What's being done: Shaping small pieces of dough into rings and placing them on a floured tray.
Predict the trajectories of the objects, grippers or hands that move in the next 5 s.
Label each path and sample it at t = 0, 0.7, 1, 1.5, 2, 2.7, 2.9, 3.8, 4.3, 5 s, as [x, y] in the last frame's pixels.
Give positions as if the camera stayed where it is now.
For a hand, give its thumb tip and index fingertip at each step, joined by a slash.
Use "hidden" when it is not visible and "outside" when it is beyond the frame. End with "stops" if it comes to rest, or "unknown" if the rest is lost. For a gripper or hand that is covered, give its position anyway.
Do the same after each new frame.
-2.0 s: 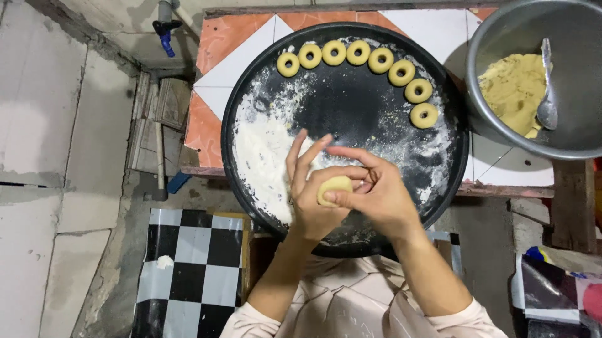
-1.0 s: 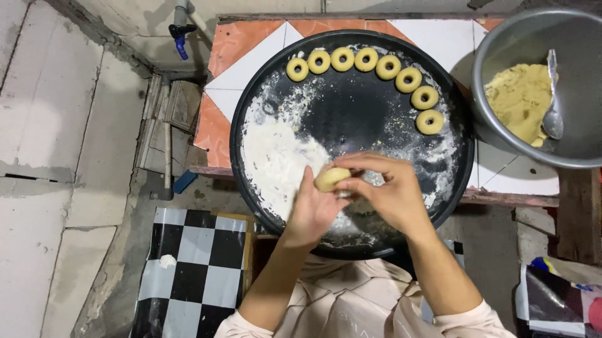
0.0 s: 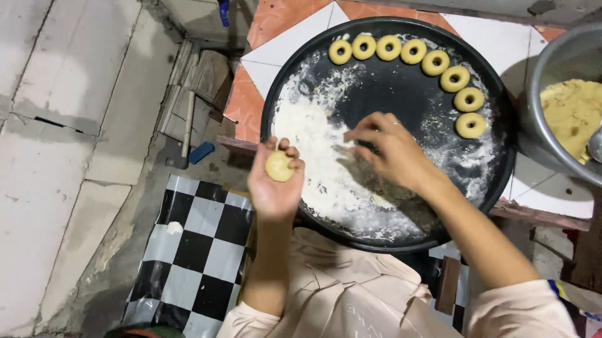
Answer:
yellow dough piece: [279, 166] [265, 175] [290, 170] [331, 175] [329, 177] [330, 180] [331, 181] [329, 172] [335, 171] [338, 165]
left hand: [258, 144]/[274, 142] [228, 156]/[256, 135] [259, 146]/[288, 128] [306, 145]/[340, 131] [321, 151]/[339, 128] [300, 148]/[354, 136] [302, 149]/[357, 135] [321, 147]/[368, 137] [337, 139]/[360, 125] [355, 146]/[375, 139]
right hand: [354, 151]/[349, 139] [307, 174]/[308, 170] [322, 157]/[322, 155] [343, 176]/[335, 174] [356, 179]/[333, 174] [363, 195]/[337, 185] [354, 196]/[335, 185] [349, 194]/[330, 180] [353, 184]/[338, 180] [353, 211]/[333, 160]

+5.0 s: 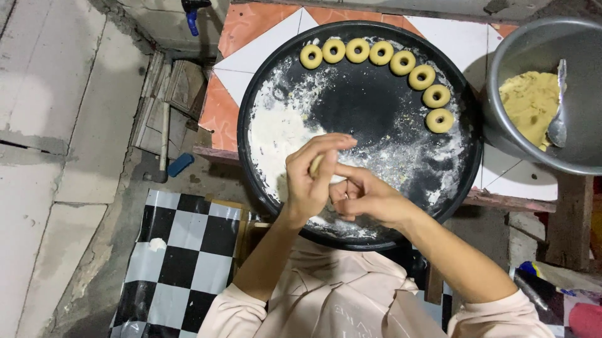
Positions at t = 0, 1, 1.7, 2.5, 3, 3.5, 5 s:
yellow dough piece: [317, 166] [342, 164] [323, 157] [266, 177] [270, 176] [291, 177] [315, 168]
left hand: [331, 147]/[351, 138] [350, 194]/[346, 144] [317, 159]/[310, 141] [229, 159]/[255, 146] [233, 154]/[268, 140] [259, 152]/[296, 137] [294, 149]/[328, 142]
right hand: [336, 211]/[313, 162] [361, 211]/[327, 159] [333, 186]/[329, 170] [301, 192]/[303, 171] [309, 199]/[306, 184] [305, 203]/[299, 183] [316, 192]/[313, 180]

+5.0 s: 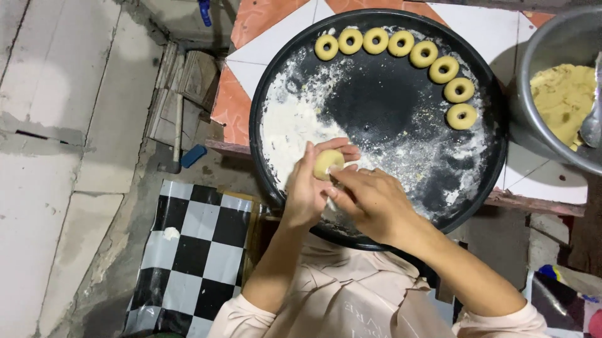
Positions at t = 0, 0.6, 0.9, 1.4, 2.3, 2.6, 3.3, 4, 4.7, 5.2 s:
yellow dough piece: [328, 164] [325, 161] [324, 160] [352, 172] [368, 178] [371, 182] [371, 183] [380, 179] [381, 193] [382, 190]
left hand: [307, 144]/[343, 138] [309, 157]/[331, 135] [323, 171]/[339, 137] [360, 193]/[362, 145] [375, 206]/[378, 156] [378, 212]/[385, 166] [381, 223]/[389, 163] [385, 207]/[385, 162] [395, 230]/[402, 181] [391, 216]/[390, 174]
right hand: [329, 190]/[326, 177] [329, 216]/[326, 183] [356, 172]/[323, 165] [402, 154]/[342, 166] [413, 167]/[351, 169] [416, 177]/[354, 182] [413, 183]/[349, 183] [411, 187]/[355, 200] [406, 186]/[385, 224] [409, 183]/[386, 229]

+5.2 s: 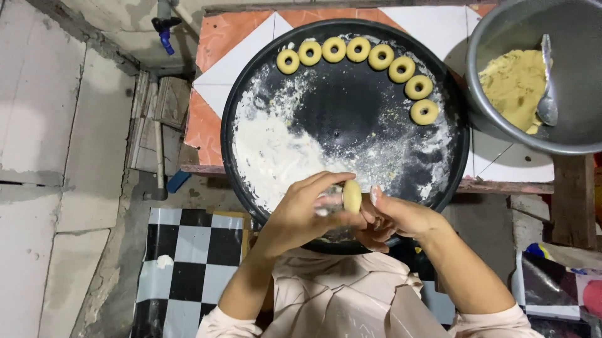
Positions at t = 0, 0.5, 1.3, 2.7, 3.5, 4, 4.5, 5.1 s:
yellow dough piece: [352, 197] [347, 196] [338, 191] [328, 183] [340, 177] [346, 183] [351, 195] [348, 195]
left hand: [358, 223]/[355, 181] [359, 232]/[359, 178] [356, 209]/[339, 172] [322, 174]/[349, 164] [335, 191]/[352, 161] [346, 198]/[342, 162] [358, 225]/[355, 175] [353, 236]/[354, 182]
right hand: [378, 186]/[364, 234] [371, 189]/[368, 232] [348, 182]/[349, 215] [352, 190]/[312, 191] [372, 174]/[319, 164] [392, 180]/[320, 188] [388, 185]/[321, 210] [365, 176]/[352, 236]

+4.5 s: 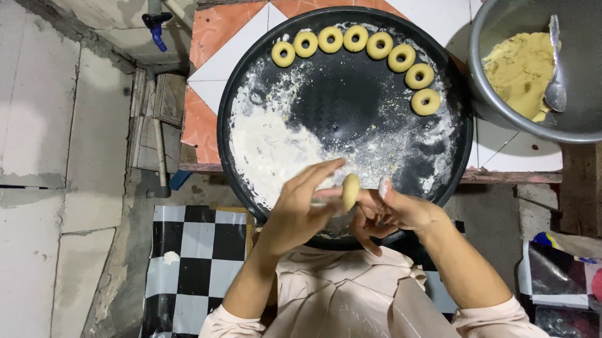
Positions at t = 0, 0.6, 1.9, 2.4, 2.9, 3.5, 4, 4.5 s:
yellow dough piece: [350, 192] [347, 192] [356, 108] [342, 115] [345, 116] [348, 120] [360, 104] [363, 108]
left hand: [357, 223]/[354, 170] [352, 234]/[353, 178] [327, 184]/[327, 166] [324, 187]/[325, 171] [325, 190]/[326, 174] [326, 189]/[326, 175] stops
right hand: [388, 180]/[320, 206] [364, 172]/[353, 232] [348, 130]/[357, 124] [336, 146]/[340, 113] [351, 130]/[353, 120] [350, 121]/[353, 124] [346, 137]/[357, 108] [353, 122]/[364, 113]

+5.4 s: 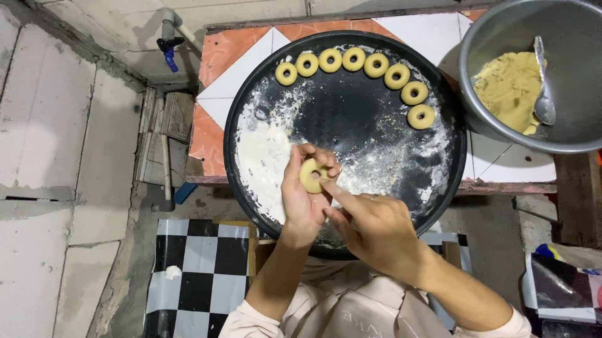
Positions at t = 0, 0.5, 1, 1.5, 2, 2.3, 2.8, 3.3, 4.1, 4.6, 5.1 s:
yellow dough piece: [314, 176] [332, 182] [413, 144] [424, 140] [428, 139] [425, 140] [424, 137] [428, 141] stops
left hand: [290, 148]/[311, 151] [328, 158]/[354, 153] [349, 172]/[358, 162] [354, 184]/[359, 176] [354, 188]/[357, 180] [356, 190]/[359, 181] [363, 191]/[365, 183] [427, 161]/[411, 138] [424, 158]/[413, 136] [422, 157]/[416, 136] [425, 158]/[418, 135]
right hand: [331, 210]/[328, 186] [335, 202]/[320, 182] [404, 162]/[404, 155] [415, 151]/[434, 135] [415, 151]/[446, 141] [411, 150]/[439, 137] [413, 141]/[433, 132] [435, 162]/[444, 150] [437, 158]/[442, 146] [438, 157]/[441, 144] [437, 154]/[442, 137]

